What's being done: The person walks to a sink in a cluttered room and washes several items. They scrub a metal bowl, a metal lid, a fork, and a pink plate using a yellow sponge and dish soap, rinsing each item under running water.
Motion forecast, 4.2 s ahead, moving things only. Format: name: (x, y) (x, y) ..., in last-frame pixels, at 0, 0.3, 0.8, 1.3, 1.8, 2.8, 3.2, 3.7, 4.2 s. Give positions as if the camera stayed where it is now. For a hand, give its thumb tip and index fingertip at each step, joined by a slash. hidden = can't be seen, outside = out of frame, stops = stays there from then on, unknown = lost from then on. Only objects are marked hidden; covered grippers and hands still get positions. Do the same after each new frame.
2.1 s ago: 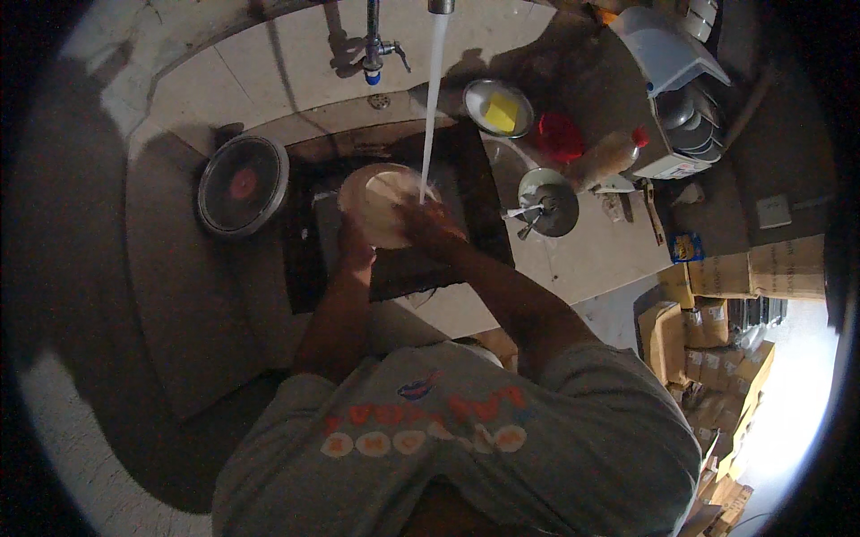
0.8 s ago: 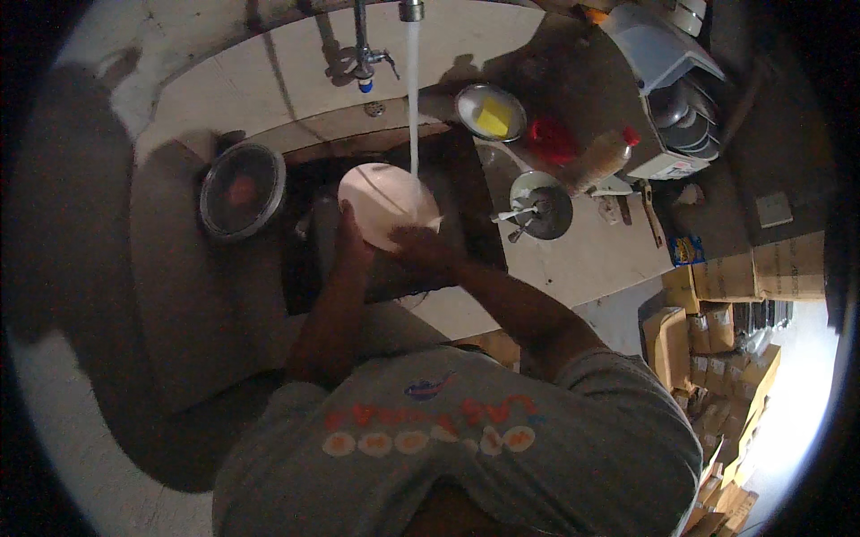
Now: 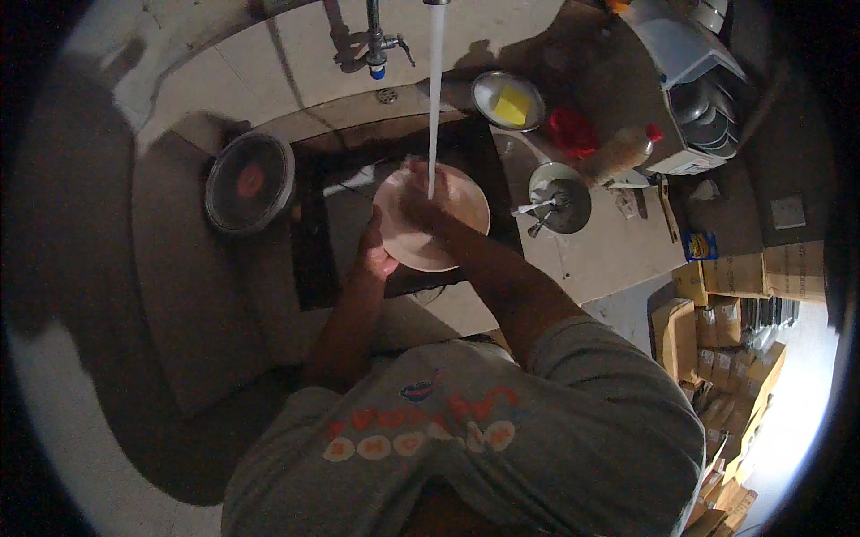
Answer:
pink plate: (431, 216) (391, 195) (410, 207) (428, 210) (408, 207) (417, 220) (412, 201) (409, 199) (420, 192)
left hand: (370, 207)/(394, 197) (344, 197)/(362, 185) (428, 204)/(407, 185) (419, 207)/(401, 197) (362, 209)/(379, 204) (364, 205)/(386, 205) (357, 195)/(379, 191) (355, 196)/(381, 187) (402, 200)/(389, 187)
right hand: (402, 206)/(402, 180) (427, 221)/(430, 197) (436, 215)/(438, 206) (449, 221)/(450, 212) (436, 210)/(452, 180) (382, 196)/(391, 171) (384, 229)/(376, 200) (389, 229)/(381, 203) (448, 200)/(447, 184)

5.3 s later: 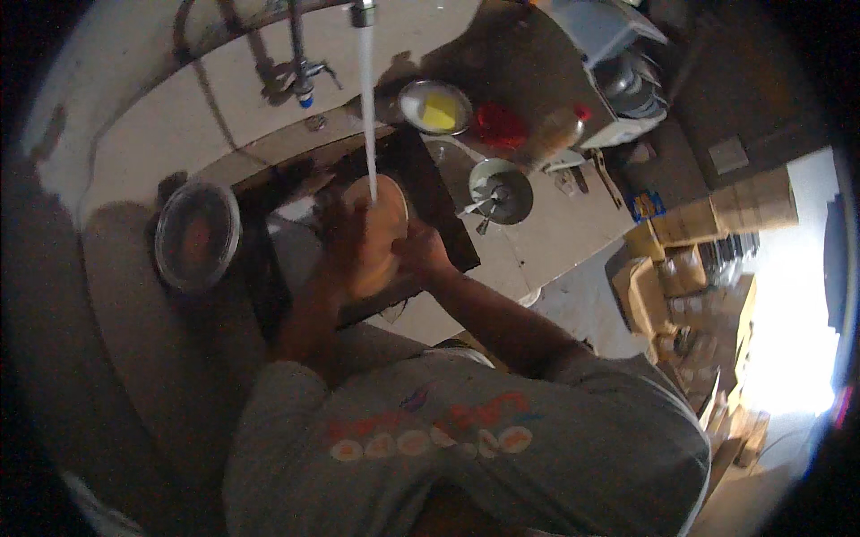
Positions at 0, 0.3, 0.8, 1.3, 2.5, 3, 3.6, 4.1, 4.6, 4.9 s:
pink plate: (374, 234) (362, 211) (369, 227) (368, 235) (344, 226) (347, 239) (349, 215) (370, 226) (380, 228) (332, 230)
left hand: (371, 215)/(347, 193) (339, 237)/(343, 235) (316, 234)/(333, 233) (308, 234)/(326, 228) (291, 234)/(308, 229) (297, 239)/(314, 232) (317, 228)/(325, 216) (345, 226)/(336, 216) (326, 236)/(336, 229) (290, 237)/(291, 231)
right hand: (394, 244)/(393, 231) (396, 227)/(396, 203) (334, 244)/(335, 208) (337, 240)/(327, 224) (330, 241)/(336, 210) (358, 232)/(357, 205) (380, 219)/(381, 209) (396, 234)/(395, 220) (349, 222)/(363, 189) (354, 246)/(346, 218)

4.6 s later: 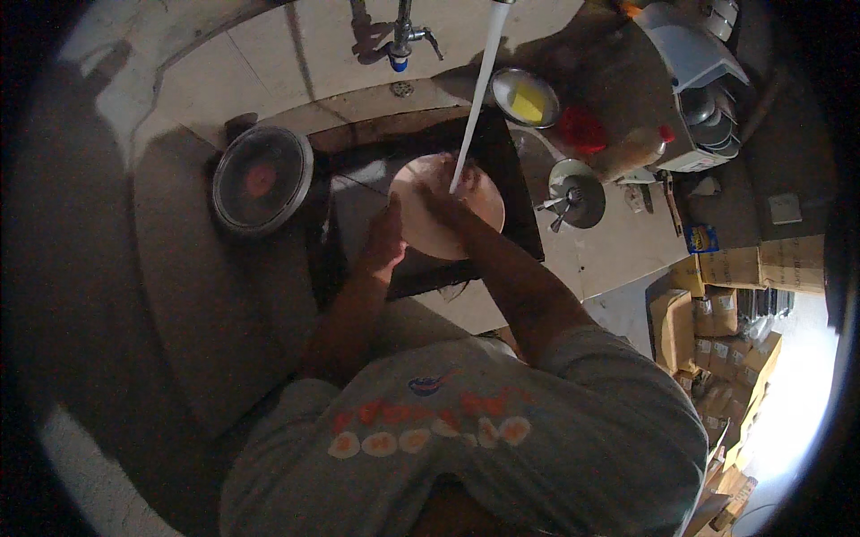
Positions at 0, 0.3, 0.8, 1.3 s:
pink plate: (446, 207) (397, 200) (395, 188) (458, 151)
left hand: (393, 204)/(402, 200) (356, 199)/(355, 194) (346, 197)/(369, 185) (432, 184)/(442, 174)
right hand: (415, 195)/(434, 165) (416, 220)/(412, 191) (443, 206)/(451, 178) (485, 177)/(492, 151)

